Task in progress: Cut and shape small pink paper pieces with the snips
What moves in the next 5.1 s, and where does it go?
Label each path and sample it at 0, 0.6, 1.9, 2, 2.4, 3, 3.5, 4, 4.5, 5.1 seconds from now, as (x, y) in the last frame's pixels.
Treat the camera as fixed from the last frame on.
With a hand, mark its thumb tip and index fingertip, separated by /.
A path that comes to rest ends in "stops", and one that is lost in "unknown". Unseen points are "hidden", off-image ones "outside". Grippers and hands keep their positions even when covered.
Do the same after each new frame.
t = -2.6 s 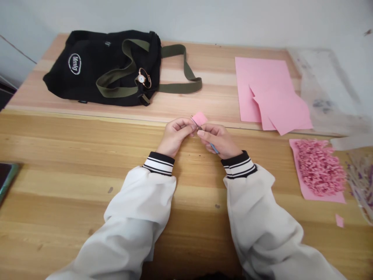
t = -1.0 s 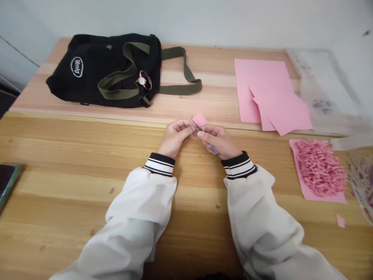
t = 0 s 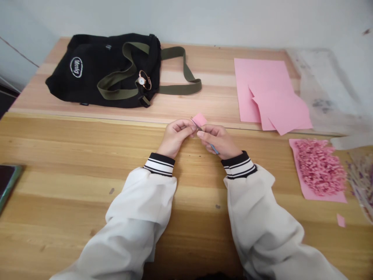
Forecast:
small pink paper piece: (199, 121) (199, 120) (197, 118) (196, 118) (196, 118) (201, 124) (200, 125) (201, 126) (198, 133) (198, 134)
blue-handled thread snips: (206, 138) (206, 138) (206, 136) (206, 136) (211, 131) (213, 129) stops
right hand: (196, 132)/(197, 137) (196, 132)/(197, 137) (197, 131)/(198, 138) (198, 131)/(198, 138) (206, 122)/(202, 131) (200, 127)/(209, 132) (199, 129)/(210, 133) (201, 128)/(207, 126) (202, 133)/(205, 128) (201, 128)/(203, 128)

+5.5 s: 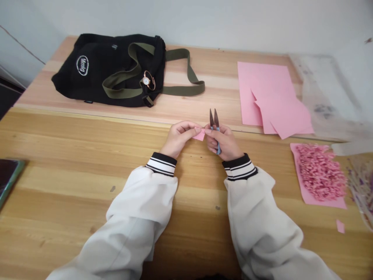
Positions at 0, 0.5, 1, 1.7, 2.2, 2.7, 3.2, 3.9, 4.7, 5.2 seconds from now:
small pink paper piece: (199, 135) (202, 133) (200, 132) (201, 134) (201, 134) (198, 130) (186, 121) stops
blue-handled thread snips: (216, 131) (213, 131) (214, 131) (214, 132) (213, 132) (214, 132) (209, 128) (203, 131) stops
left hand: (204, 130)/(200, 130) (204, 131)/(198, 132) (202, 129)/(196, 131) (203, 130)/(196, 132) (203, 131)/(196, 132) (200, 127)/(193, 129) (187, 118)/(180, 124) stops
right hand: (203, 130)/(207, 131) (201, 132)/(205, 130) (202, 133)/(206, 131) (203, 135)/(207, 132) (201, 135)/(205, 131) (204, 133)/(205, 131) (199, 130)/(200, 127) (197, 135)/(196, 130) stops

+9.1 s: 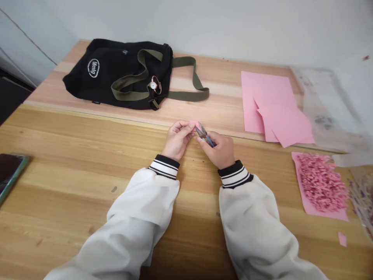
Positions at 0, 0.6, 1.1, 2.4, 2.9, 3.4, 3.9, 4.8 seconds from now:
blue-handled thread snips: (206, 137) (206, 137) (206, 137) (207, 137) (214, 133) (206, 137) stops
left hand: (196, 123)/(188, 126) (196, 122)/(189, 126) (196, 123)/(190, 127) (198, 123)/(191, 127) (196, 123)/(189, 126) (199, 124)/(194, 125) (201, 128)/(196, 127) (198, 128)/(196, 126)
right hand: (198, 139)/(202, 143) (199, 139)/(202, 143) (199, 139)/(203, 144) (199, 139)/(205, 145) (205, 132)/(209, 137) (196, 139)/(204, 143) stops

